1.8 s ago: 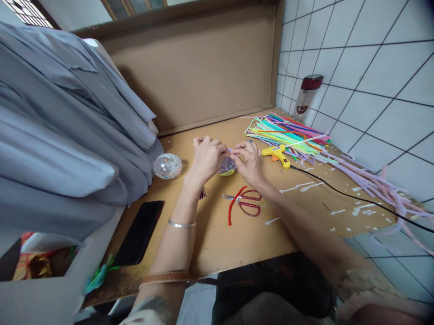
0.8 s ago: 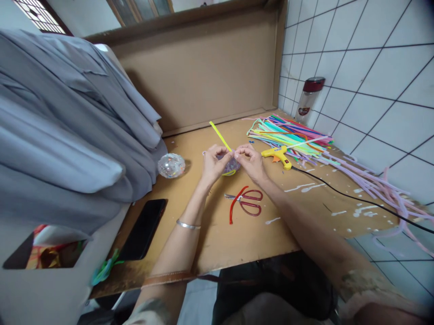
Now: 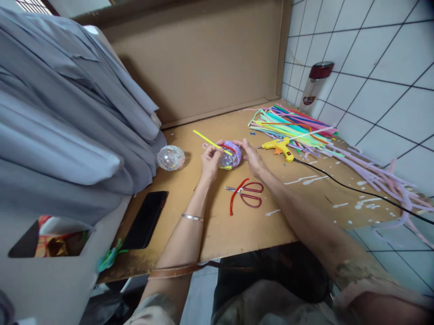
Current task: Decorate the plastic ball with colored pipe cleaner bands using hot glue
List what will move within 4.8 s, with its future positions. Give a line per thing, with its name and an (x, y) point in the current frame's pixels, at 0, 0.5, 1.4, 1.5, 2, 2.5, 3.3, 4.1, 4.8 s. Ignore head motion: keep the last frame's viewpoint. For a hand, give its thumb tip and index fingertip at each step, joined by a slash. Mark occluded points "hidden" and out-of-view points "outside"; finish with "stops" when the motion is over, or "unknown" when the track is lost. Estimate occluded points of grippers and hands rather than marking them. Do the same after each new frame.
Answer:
right hand: (243, 137)/(231, 143) (240, 139)/(230, 145) (232, 156)/(229, 145) (232, 156)/(229, 145) (232, 154)/(230, 146) (232, 155)/(229, 145) (234, 155)/(230, 146) (234, 154)/(231, 146) (234, 150)/(231, 146)

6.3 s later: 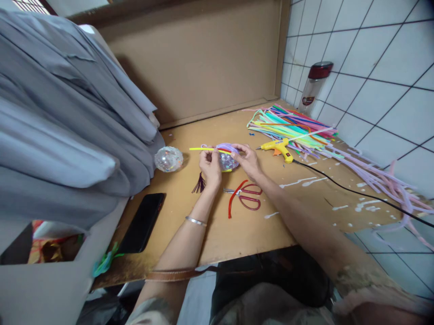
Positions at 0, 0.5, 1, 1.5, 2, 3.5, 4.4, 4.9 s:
yellow pipe cleaner: (212, 150) (213, 150) (214, 150) (215, 151) (216, 152) (220, 152) (222, 153) (226, 154)
right hand: (229, 153)/(230, 148) (230, 153)/(230, 148) (230, 153)/(231, 148) (228, 154)/(234, 149) (230, 153)/(238, 149) stops

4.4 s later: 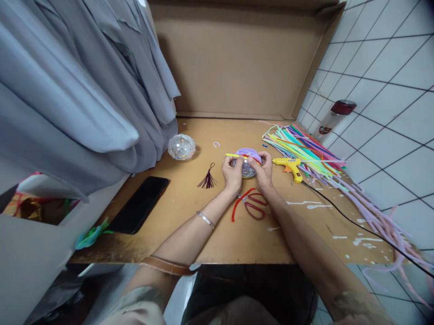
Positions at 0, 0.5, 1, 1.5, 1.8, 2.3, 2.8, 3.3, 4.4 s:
clear plastic ball with purple wrapping: (248, 162) (245, 160) (246, 160) (246, 160) (244, 161) (239, 159) stops
yellow pipe cleaner: (237, 156) (242, 159) (245, 162) (248, 162) (247, 161) (240, 156) stops
left hand: (242, 155)/(239, 159) (249, 162)/(235, 148) (253, 163)/(239, 147) (251, 163)/(240, 147) (248, 161)/(236, 147) (236, 153)/(231, 149) (229, 151)/(227, 152) (234, 152)/(229, 151) (235, 155)/(230, 150)
right hand: (248, 158)/(257, 156) (251, 160)/(255, 155) (248, 161)/(254, 152) (253, 156)/(255, 153) (254, 155)/(254, 153) (249, 160)/(251, 152) (242, 167)/(245, 156) (245, 165)/(245, 158) (247, 162)/(245, 159)

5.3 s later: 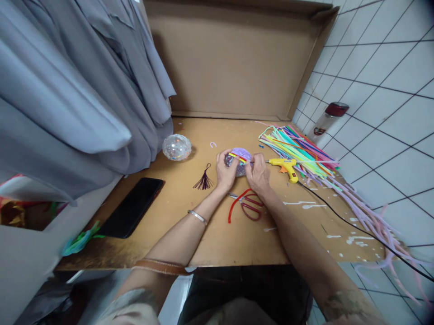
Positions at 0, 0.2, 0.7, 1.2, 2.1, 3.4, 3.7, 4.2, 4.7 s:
yellow pipe cleaner: (237, 157) (237, 157) (239, 157) (237, 167) (237, 176) (245, 162) (246, 161) (244, 162) (240, 163)
left hand: (237, 157)/(232, 152) (237, 157)/(231, 151) (238, 155)/(233, 150) (236, 166)/(235, 146) (238, 172)/(243, 151) (234, 163)/(237, 145) (236, 165)/(237, 145) (243, 165)/(236, 146) (240, 165)/(235, 149)
right hand: (248, 162)/(247, 162) (248, 163)/(247, 162) (249, 163)/(248, 164) (243, 166)/(242, 175) (238, 163)/(242, 152) (256, 152)/(247, 152) (253, 151)/(247, 154) (246, 152)/(248, 159) (242, 156)/(245, 161)

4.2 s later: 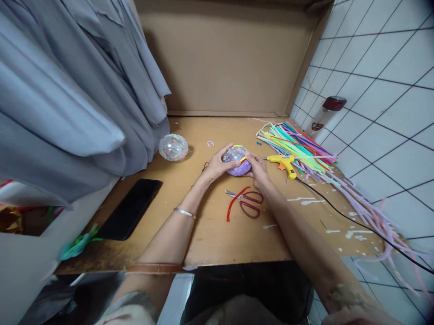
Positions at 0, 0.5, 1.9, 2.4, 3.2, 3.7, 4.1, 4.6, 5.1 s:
yellow hot glue gun: (283, 162) (283, 162) (284, 160) (286, 149) (268, 152) stops
left hand: (241, 163)/(234, 144) (238, 163)/(232, 146) (239, 166)/(230, 149) (236, 168)/(230, 148) stops
right hand: (244, 150)/(245, 156) (239, 154)/(243, 159) (275, 162)/(287, 161) (280, 157)/(289, 156) (265, 160)/(270, 157) stops

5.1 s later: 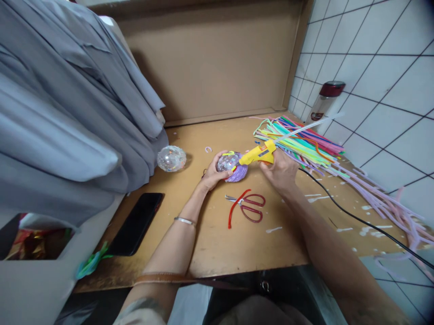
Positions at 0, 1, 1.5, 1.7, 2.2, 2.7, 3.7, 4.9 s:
clear plastic ball with purple wrapping: (232, 167) (233, 166) (233, 166) (233, 165) (234, 165) (234, 165) (234, 165) (244, 168)
yellow pipe cleaner: (234, 169) (236, 169) (236, 168) (236, 167) (237, 168) (238, 168) (239, 167) (247, 168)
yellow hot glue gun: (260, 153) (262, 153) (267, 150) (272, 151) (265, 153) (264, 153) (265, 153) (280, 160)
left hand: (232, 174)/(227, 153) (235, 176)/(229, 152) (235, 174)/(229, 152) (235, 173)/(229, 152) (236, 173)/(229, 152) (237, 174)/(230, 151) (237, 173)/(231, 151) (246, 173)/(239, 155)
right hand: (262, 160)/(266, 156) (264, 160)/(269, 156) (268, 159)/(273, 154) (271, 159)/(277, 156) (266, 160)/(271, 155) (266, 160)/(271, 155) (266, 160)/(270, 156) (250, 166)/(258, 149)

